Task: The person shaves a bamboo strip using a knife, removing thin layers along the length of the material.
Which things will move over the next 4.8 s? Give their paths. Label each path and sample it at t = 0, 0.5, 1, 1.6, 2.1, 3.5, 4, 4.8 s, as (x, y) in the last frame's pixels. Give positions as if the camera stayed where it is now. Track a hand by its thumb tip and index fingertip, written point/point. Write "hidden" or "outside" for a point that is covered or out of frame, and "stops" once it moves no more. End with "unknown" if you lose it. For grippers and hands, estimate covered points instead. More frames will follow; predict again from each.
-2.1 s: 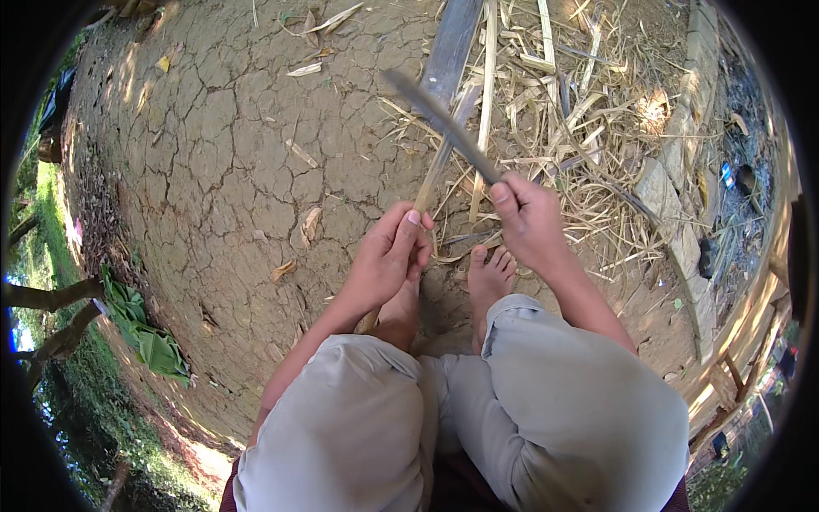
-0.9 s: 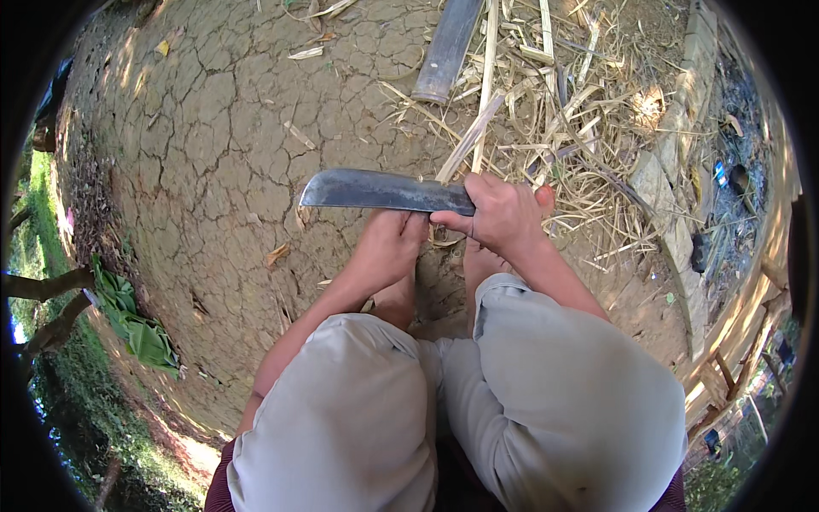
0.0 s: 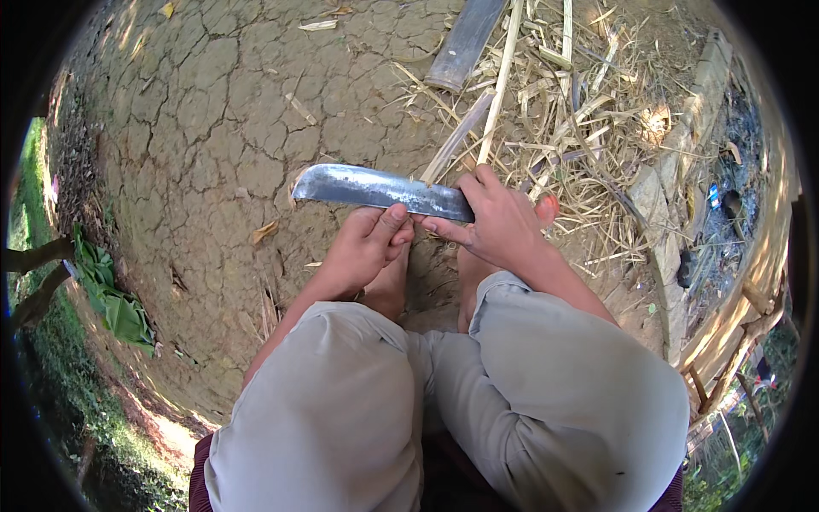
machete with red-tipped handle: (420, 197) (414, 189) (409, 189) (429, 196) (572, 102) (392, 182) (522, 161) (715, 250)
long pale bamboo strip: (398, 215) (399, 205) (409, 210) (420, 218) (401, 199) (401, 202) (339, 173) outside
left hand: (401, 202)/(417, 229) (405, 201)/(409, 233) (419, 202)/(418, 234) (422, 207)/(426, 233) (400, 201)/(411, 220) (403, 211)/(395, 215) (346, 172)/(353, 192) unknown
right hand: (429, 225)/(470, 196) (461, 217)/(476, 204) (462, 201)/(469, 190) (494, 199)/(501, 182) (566, 160)/(567, 166) (461, 193)/(467, 191) (518, 197)/(516, 208) (703, 294)/(705, 297)

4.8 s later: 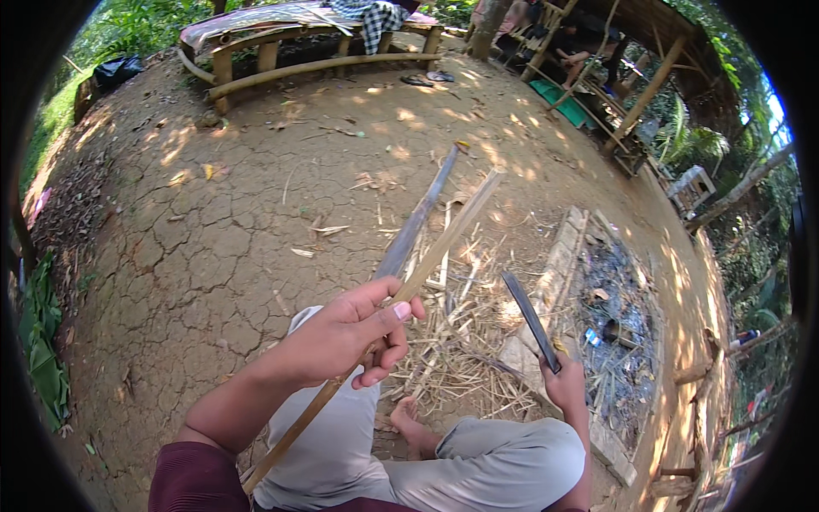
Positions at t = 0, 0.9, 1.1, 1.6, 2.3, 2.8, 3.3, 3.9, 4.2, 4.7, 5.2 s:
machete with red-tipped handle: (539, 335) (461, 284) (458, 287) (447, 289) (460, 270) (435, 297) (578, 253) (457, 273) (539, 246) (426, 310) (486, 263)
long pale bamboo strip: (386, 314) (463, 319) (459, 314) (457, 316) (444, 309) (431, 315) (440, 320) (429, 327) (434, 333) (420, 328) (423, 317)
left hand: (406, 302)/(415, 324) (489, 303)/(482, 319) (481, 304)/(475, 316) (475, 307)/(470, 319) (457, 296)/(463, 307) (453, 303)/(457, 310) (453, 312)/(461, 324) (449, 317)/(448, 327) (447, 322)/(447, 335) (438, 309)/(437, 323) (436, 307)/(440, 320)
right hand: (544, 361)/(552, 365) (500, 311)/(502, 307) (497, 305)/(497, 299) (488, 310)/(487, 306) (495, 304)/(495, 306) (476, 308)/(478, 305) (559, 280)/(551, 291) (487, 305)/(487, 305) (528, 280)/(523, 290) (464, 323)/(467, 317) (485, 290)/(482, 305)

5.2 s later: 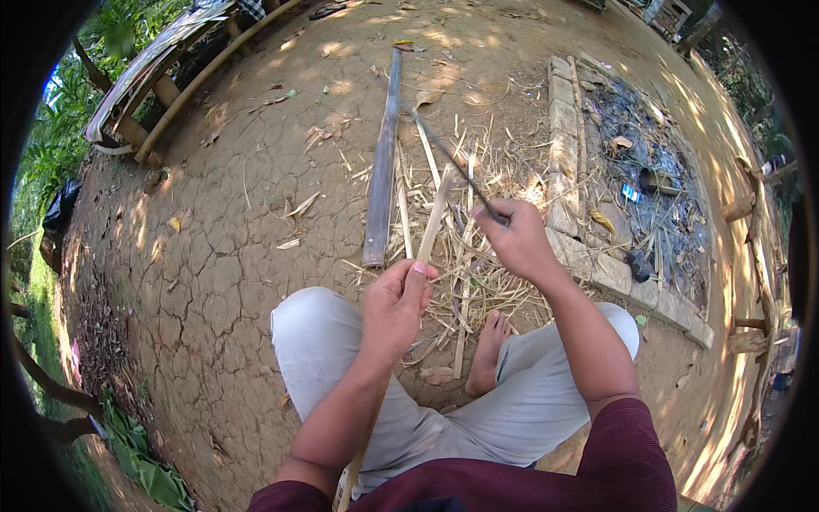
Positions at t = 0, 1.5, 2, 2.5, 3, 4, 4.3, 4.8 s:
machete with red-tipped handle: (466, 177) (522, 106) (472, 146) (485, 105) (442, 224) (452, 163) (556, 124) (499, 137)
long pale bamboo strip: (412, 284) (483, 201) (472, 213) (478, 214) (472, 199) (461, 219) (489, 231) (475, 204)
left hand: (421, 266)/(434, 276) (489, 179)/(506, 190) (469, 223)/(479, 239) (479, 232)/(485, 249) (463, 229)/(470, 243) (471, 209)/(483, 229) (484, 237)/(494, 268) (471, 213)/(488, 228)
right hand: (477, 213)/(483, 230) (532, 144)/(518, 173) (496, 175)/(517, 193) (513, 151)/(523, 176) (474, 232)/(512, 219) (474, 213)/(492, 221) (524, 160)/(526, 168) (515, 171)/(513, 208)

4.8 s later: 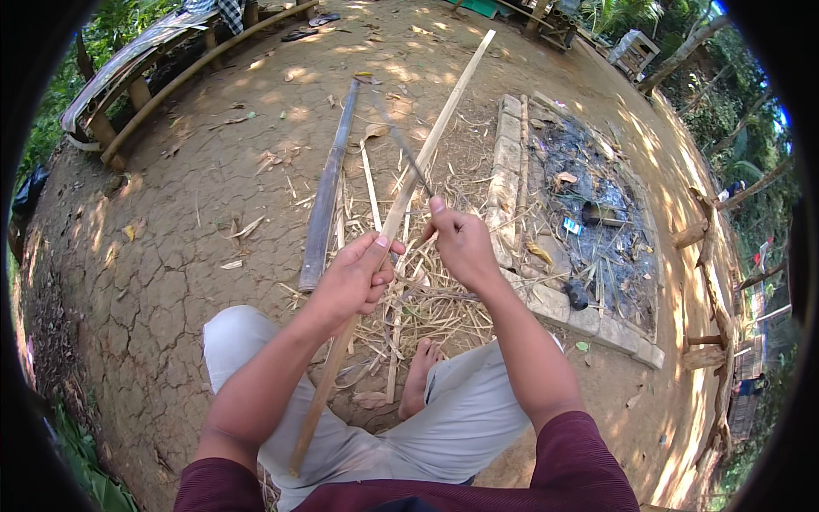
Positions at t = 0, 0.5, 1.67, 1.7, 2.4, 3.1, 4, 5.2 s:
machete with red-tipped handle: (417, 172) (367, 228) (512, 163) (507, 162) (406, 202) (461, 175) (346, 236) (389, 183)
long pale bamboo strip: (388, 233) (387, 247) (284, 195) (275, 186) (273, 193) (328, 218) (373, 198) (382, 200)
left hand: (384, 241)/(400, 255) (383, 267)/(383, 286) (287, 192)/(303, 201) (274, 182)/(292, 188) (307, 191)/(315, 180) (283, 263)/(263, 240) (351, 217)/(360, 240) (358, 235)/(365, 247)
right hand: (429, 203)/(429, 238) (392, 236)/(428, 241) (513, 151)/(491, 185) (503, 151)/(485, 185) (385, 200)/(381, 219) (429, 170)/(428, 184) (365, 258)/(403, 256) (407, 207)/(426, 224)

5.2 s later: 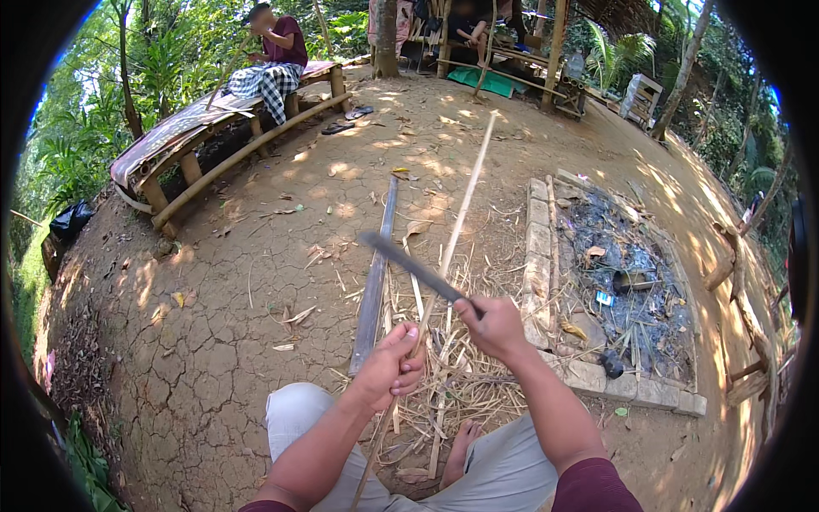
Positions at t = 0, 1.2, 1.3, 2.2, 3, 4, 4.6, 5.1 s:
machete with red-tipped handle: (438, 284) (410, 325) (453, 249) (399, 338) (460, 285) (476, 273) (488, 250) (398, 337)
long pale bamboo strip: (433, 301) (433, 303) (447, 303) (428, 315) (439, 338) (453, 316) (461, 307) (430, 311)
left hand: (413, 329)/(419, 340) (422, 342)/(430, 355) (431, 345)/(439, 360) (418, 352)/(424, 358) unknown
right hand: (453, 305)/(470, 317) (427, 335)/(462, 332) (460, 283)/(478, 303) (418, 352)/(449, 352) (437, 311)/(439, 324) (450, 295)/(450, 309) (462, 291)/(458, 308) (421, 357)/(456, 333)

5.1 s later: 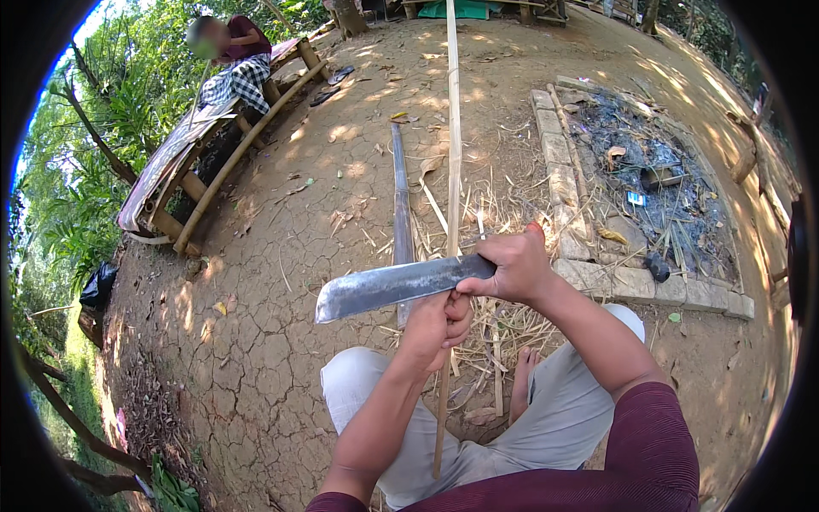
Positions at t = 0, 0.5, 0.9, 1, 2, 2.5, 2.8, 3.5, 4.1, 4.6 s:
machete with red-tipped handle: (429, 278) (433, 287) (471, 187) (507, 135) (514, 168) (430, 288) (398, 314) (415, 284) (390, 319) (432, 354)
long pale bamboo strip: (453, 243) (443, 242) (467, 238) (485, 232) (444, 260) (319, 416) (301, 367) (271, 269) (340, 274) (399, 386)
left hand: (447, 268)/(455, 298) (440, 270)/(448, 299) (459, 286)/(474, 319) (470, 292)/(486, 325) (379, 371)/(385, 404) (316, 426)/(297, 450) (301, 364)/(266, 375) (131, 188)/(191, 217) (116, 186)/(216, 201) outside/(298, 510)
right hand: (456, 293)/(488, 261) (453, 296)/(490, 275) (488, 207)/(521, 214) (512, 172)/(534, 199) (494, 170)/(488, 202) (413, 313)/(417, 319) (394, 349)/(398, 335) (406, 322)/(412, 315) (423, 369)/(420, 339) (441, 388)/(440, 381)

